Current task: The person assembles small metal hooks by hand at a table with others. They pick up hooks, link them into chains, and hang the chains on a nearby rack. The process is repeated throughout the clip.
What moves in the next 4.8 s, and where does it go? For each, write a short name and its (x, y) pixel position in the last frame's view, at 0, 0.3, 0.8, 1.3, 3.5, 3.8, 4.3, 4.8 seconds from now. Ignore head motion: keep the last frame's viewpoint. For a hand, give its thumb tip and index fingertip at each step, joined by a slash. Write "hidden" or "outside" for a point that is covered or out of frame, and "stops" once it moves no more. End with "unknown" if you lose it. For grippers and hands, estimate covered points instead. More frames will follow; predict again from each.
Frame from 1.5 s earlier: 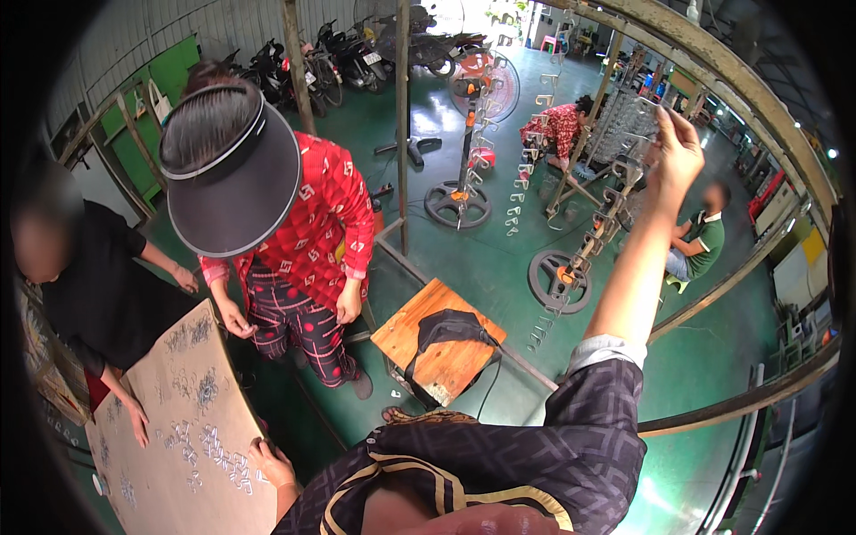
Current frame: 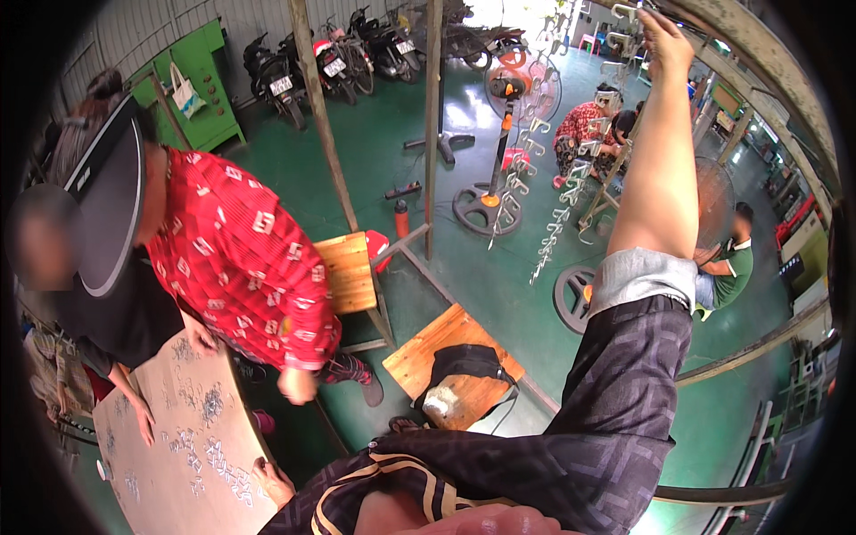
small bunch of linked metal hooks: hidden hidden hidden hidden (287, 459) (278, 456) (247, 424) (229, 445)
left hand: (277, 472)/(271, 465) (275, 471)/(271, 464) (276, 472)/(274, 466) (277, 471)/(274, 466) (295, 453)/(281, 455) (280, 465)/(259, 452) (212, 425)/(213, 427) (229, 448)/(228, 451)
right hand: (640, 9)/(644, 8) (662, 54)/(666, 50) (509, 272)/(507, 273) (391, 449)/(391, 443) (379, 468)/(373, 464) (283, 461)/(274, 455) (247, 424)/(244, 423) (232, 442)/(234, 445)

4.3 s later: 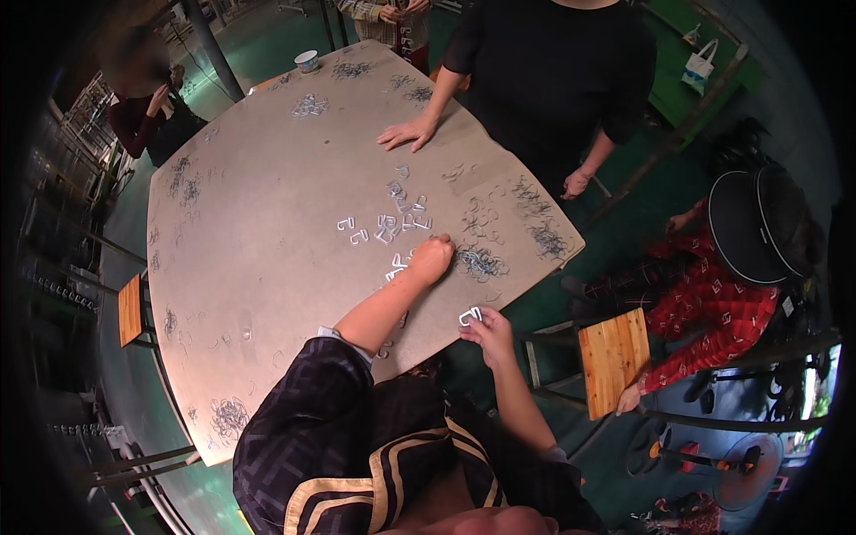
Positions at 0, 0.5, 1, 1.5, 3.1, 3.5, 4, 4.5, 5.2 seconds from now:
small bunch of linked metal hooks: (469, 317) (439, 298) (408, 302) (404, 291) (472, 268) (470, 263) (432, 259) (382, 249) (433, 241)
left hand: (448, 253)/(444, 253) (438, 304)/(432, 300) (410, 304)/(405, 301) (408, 297)/(402, 296) (436, 251)/(432, 251) (434, 244)/(430, 243) (423, 259)/(421, 256) (380, 251)/(376, 251) (426, 258)/(422, 251)
right hand: (470, 319)/(469, 311) (442, 301)/(437, 298) (411, 311)/(408, 309) (432, 281)/(428, 271) (474, 282)/(478, 265) (467, 277)/(476, 256) (438, 268)/(444, 246) (429, 267)/(426, 259) (441, 241)/(438, 230)

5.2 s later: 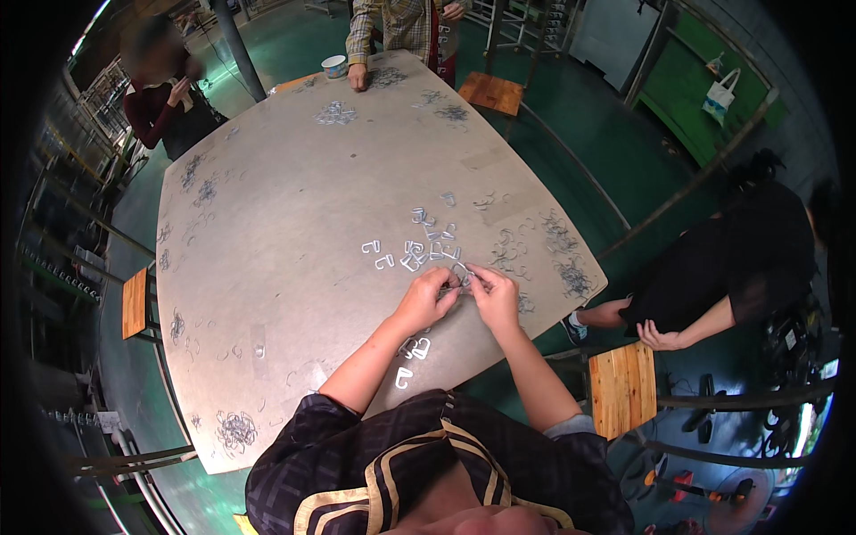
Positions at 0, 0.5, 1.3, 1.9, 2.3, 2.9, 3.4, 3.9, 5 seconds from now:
small bunch of linked metal hooks: (463, 276) (472, 284) (535, 375) (521, 384) (522, 382) (502, 386) (473, 396) (440, 436) (467, 400)
pile of silver metal hooks: (425, 261) (425, 261) (419, 309) (415, 316) (429, 319) (419, 311) stops
left hand: (454, 293)/(451, 285) (467, 305)/(467, 295) (443, 262)/(443, 247) (414, 256)/(408, 236) (435, 291)/(435, 282) (472, 299)/(469, 294) (470, 405)/(467, 398) (440, 437)/(435, 436) (422, 361)/(405, 341)
right hand: (470, 276)/(468, 265) (484, 287)/(481, 275) (551, 380)/(546, 368) (534, 391)/(530, 380) (534, 386)/(530, 375) (510, 388)/(513, 365) (478, 401)/(477, 377) (413, 376)/(401, 362) (482, 400)/(483, 393)

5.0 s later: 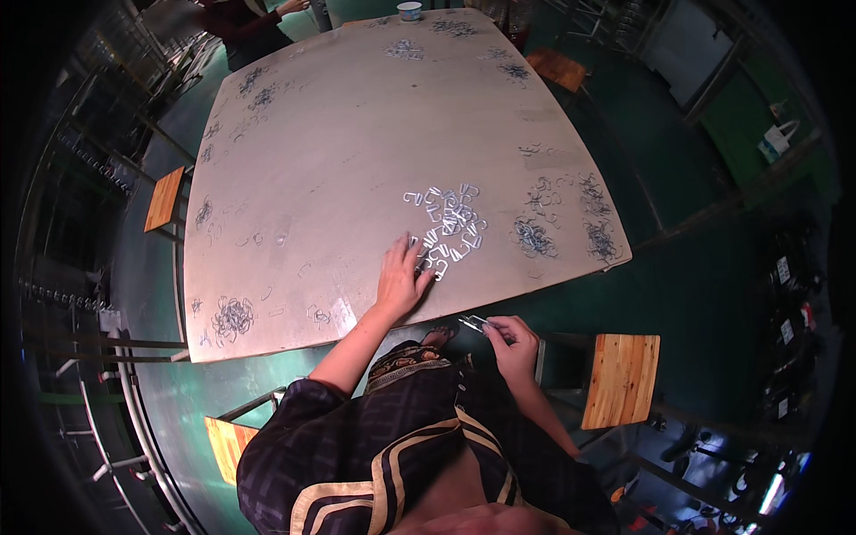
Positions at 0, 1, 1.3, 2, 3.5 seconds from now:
small bunch of linked metal hooks: (473, 324) (512, 303) (504, 309) (479, 325) (515, 310)
left hand: (438, 278)/(426, 254) (507, 288)/(506, 286) (504, 304)/(501, 302) (476, 330)/(475, 327) (506, 232)/(511, 227)
right hand: (488, 327)/(491, 321) (515, 314)/(530, 296) (509, 316)/(522, 297) (483, 285)/(494, 271) (522, 322)/(526, 306)

